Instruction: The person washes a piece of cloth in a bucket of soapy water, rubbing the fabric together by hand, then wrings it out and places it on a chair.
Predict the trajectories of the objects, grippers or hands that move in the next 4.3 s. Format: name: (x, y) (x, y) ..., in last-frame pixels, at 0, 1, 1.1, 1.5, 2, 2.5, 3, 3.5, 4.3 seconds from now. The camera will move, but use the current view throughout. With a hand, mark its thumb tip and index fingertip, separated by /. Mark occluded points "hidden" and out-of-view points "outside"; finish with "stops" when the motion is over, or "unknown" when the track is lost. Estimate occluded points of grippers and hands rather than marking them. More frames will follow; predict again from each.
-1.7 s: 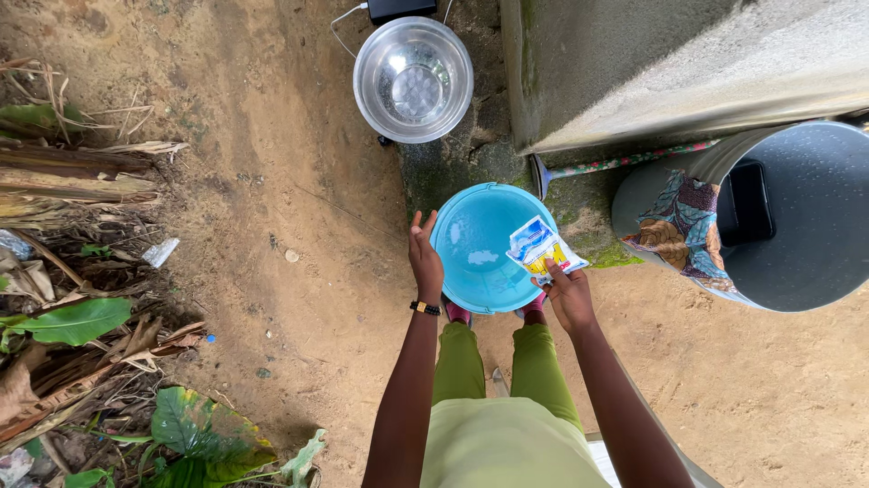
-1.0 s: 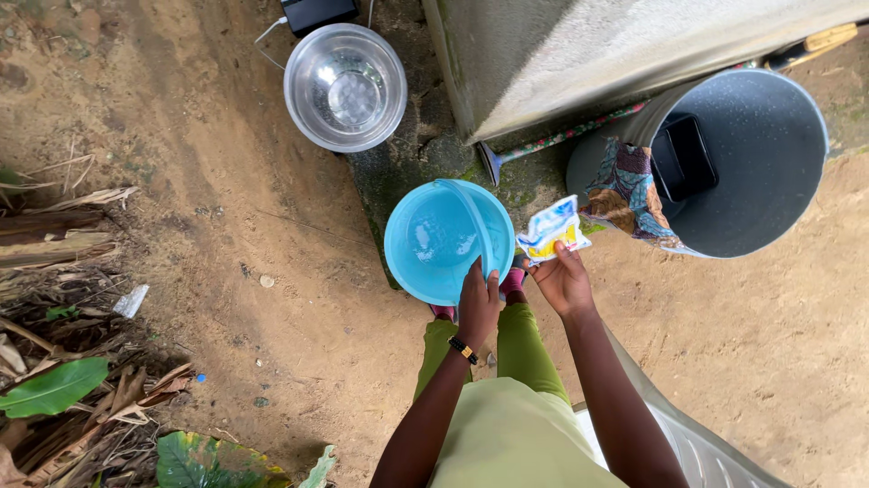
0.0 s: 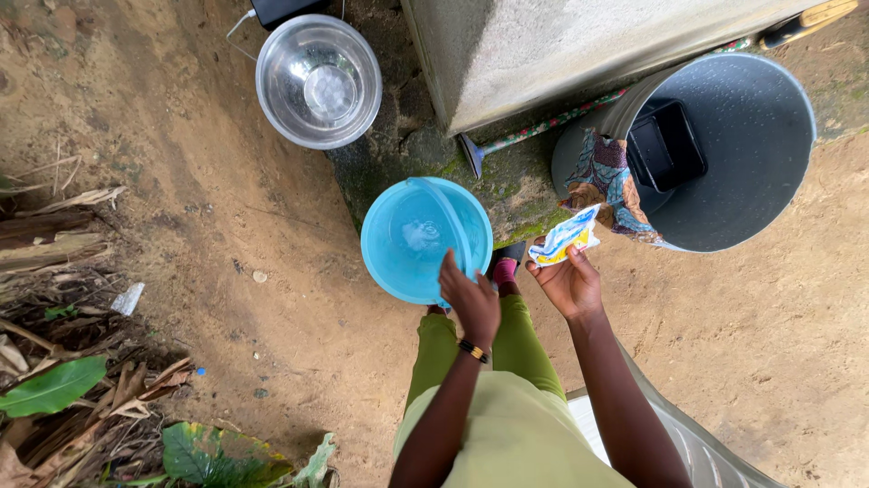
white, blue and yellow detergent sachet: (566, 237) (543, 232) (543, 233) (550, 228) (530, 237) (508, 230) (488, 237) (477, 237) (491, 229)
left hand: (480, 271)/(449, 251) (449, 277)/(428, 256) (424, 283)/(402, 264) (464, 311)/(436, 279) (409, 270)/(363, 263) (401, 293)/(366, 280) (400, 291)/(372, 278) (397, 291)/(373, 278) (370, 284)/(357, 269)
right hand: (574, 247)/(561, 232) (551, 242)/(537, 229) (553, 240)/(539, 228) (559, 239)/(545, 225) (536, 247)/(526, 227) (510, 246)/(512, 227) (488, 250)/(496, 231) (480, 249)/(486, 230) (493, 242)/(498, 227)

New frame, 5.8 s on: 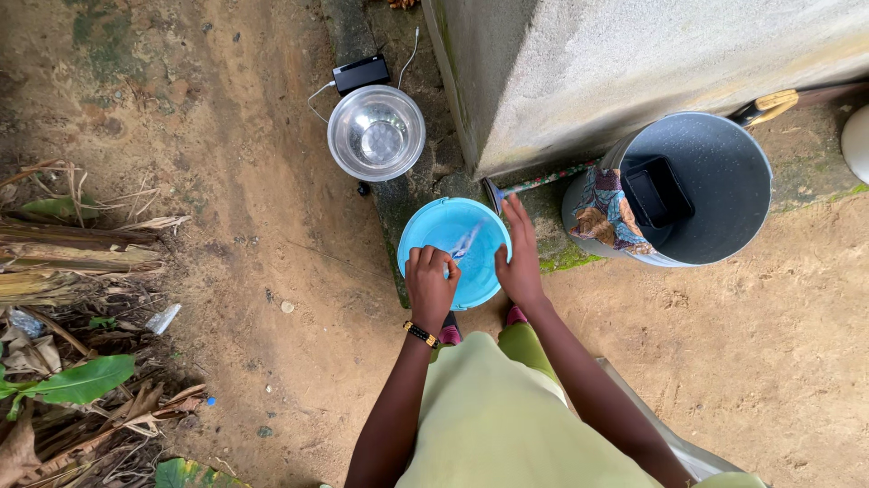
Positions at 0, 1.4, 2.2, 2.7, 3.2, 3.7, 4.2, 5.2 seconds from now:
white, blue and yellow detergent sachet: (462, 247) (467, 251) (481, 249) (483, 238) (469, 244) (474, 256) (510, 248) (488, 192)
left hand: (449, 263)/(446, 263) (453, 270)/(452, 273) (465, 263)/(464, 264) (465, 264)/(464, 264) (448, 251)/(447, 253) (447, 254)/(446, 258) (454, 259)/(457, 249) (519, 220)/(526, 222)
right hand: (507, 251)/(509, 207) (499, 265)/(478, 232) (503, 246)/(487, 222) (523, 248)/(508, 207) (537, 251)/(540, 207) (513, 253)/(509, 223) (533, 250)/(537, 243) (513, 176)/(512, 174)

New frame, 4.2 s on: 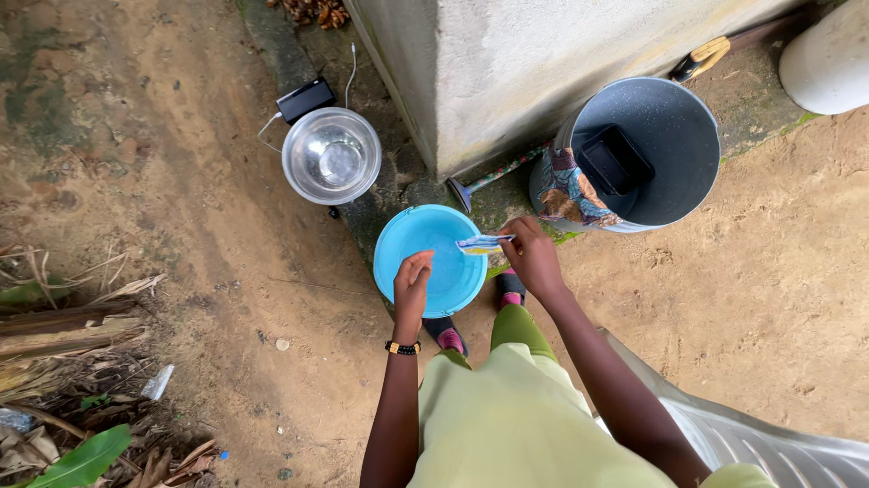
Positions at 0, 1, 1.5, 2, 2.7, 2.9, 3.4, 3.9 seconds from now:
white, blue and yellow detergent sachet: (483, 244) (463, 179) (460, 175) (459, 179) (474, 187) stops
multicoloured patterned cloth: (572, 191) (572, 191) (572, 191) (572, 191) (565, 177) (569, 208) (594, 198) (574, 243)
left hand: (428, 265)/(430, 255) (487, 215)/(495, 216) (481, 211)/(490, 211) (477, 223)/(484, 223) (513, 213)/(521, 213) (539, 220)/(547, 221) (557, 215)/(562, 213) (553, 251)/(546, 233)
right hand: (501, 243)/(503, 236) (479, 172)/(477, 171) (476, 176)/(472, 161) (470, 171)/(470, 166) (581, 189)/(569, 193) (600, 198)/(603, 191) (605, 212)/(602, 198) (612, 245)/(593, 211)

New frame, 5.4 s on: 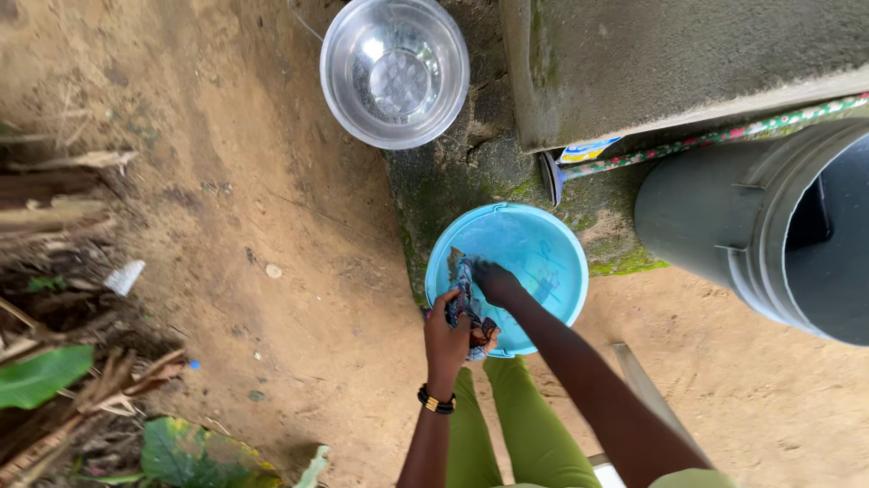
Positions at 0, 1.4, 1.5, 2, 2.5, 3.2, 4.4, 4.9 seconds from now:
multicoloured patterned cloth: (467, 306) (461, 307) (454, 309) (499, 247) (470, 236) (468, 241) (481, 285) (478, 245)
left hand: (464, 314)/(458, 290) (444, 322)/(441, 297) (443, 317)/(440, 295) (434, 299)/(415, 280) (442, 305)/(433, 291) (447, 301)/(436, 285) (434, 304)/(432, 283) (430, 309)/(419, 283)
right hand: (492, 278)/(484, 254) (472, 259)/(466, 242) (475, 266)/(475, 244) (500, 243)/(510, 236) (467, 225)/(482, 233) (469, 230)/(479, 243) (469, 285)/(479, 282) (482, 244)/(491, 221)

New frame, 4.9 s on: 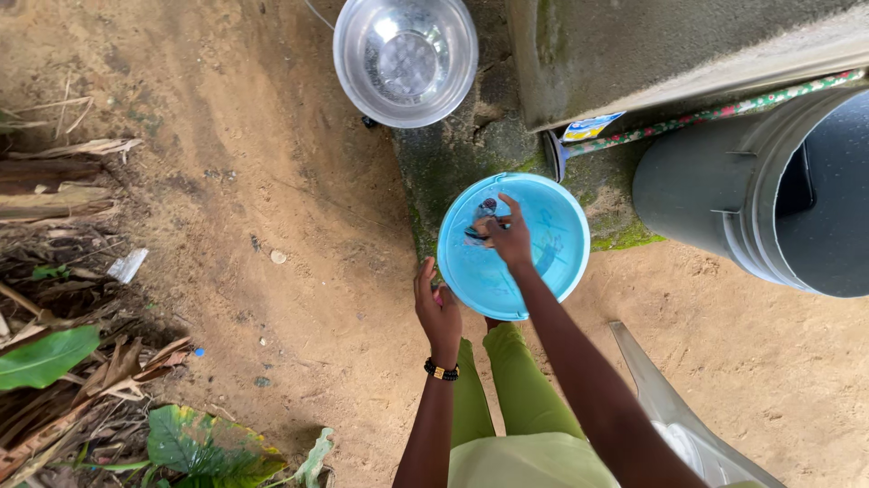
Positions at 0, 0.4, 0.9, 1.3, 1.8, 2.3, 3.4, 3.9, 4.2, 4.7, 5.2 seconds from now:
multicoloured patterned cloth: (483, 225) (450, 252) (489, 221) (460, 248) (481, 244) (484, 280) (470, 250) (480, 271) (480, 257) (484, 280) (489, 272)
left hand: (441, 285)/(430, 260) (429, 277)/(435, 261) (443, 272)/(441, 252) (456, 271)/(455, 254) (466, 284)/(467, 269) (477, 254)/(485, 259) (463, 257)/(455, 259) (467, 259)/(481, 268) (465, 267)/(474, 267) (468, 256)/(483, 269) (473, 260)/(483, 268)
right hand: (488, 224)/(495, 202) (454, 262)/(455, 235) (488, 233)/(493, 211) (452, 274)/(451, 263) (480, 249)/(482, 234) (474, 293)/(484, 283) (475, 267)/(464, 251) (489, 305)/(489, 315) (484, 263)/(489, 250) (484, 255)/(495, 282) (497, 236)/(504, 255)

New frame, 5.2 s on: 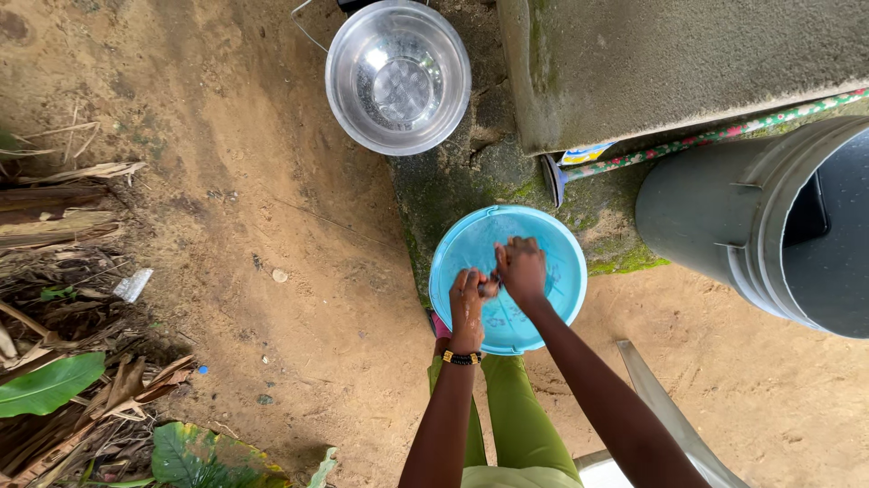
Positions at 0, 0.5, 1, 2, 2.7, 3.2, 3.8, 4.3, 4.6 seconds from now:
multicoloured patterned cloth: (490, 283) (467, 284) (482, 291) (487, 284) (479, 257) (468, 274) (476, 281) (487, 274) (483, 280)
left hand: (474, 272)/(484, 279) (468, 273)/(456, 278) (473, 269)/(482, 291) (474, 266)/(485, 289) (454, 262)/(459, 260) (455, 268)/(472, 279) (468, 262)/(475, 264) (487, 276)/(498, 284) (465, 267)/(481, 280)
right hand: (498, 247)/(505, 266) (469, 280)/(471, 279) (489, 259)/(493, 289) (468, 303)/(476, 313) (514, 239)/(514, 231) (470, 282)/(475, 282) (471, 317)/(479, 331) (483, 262)/(480, 259) (464, 326)/(458, 327)

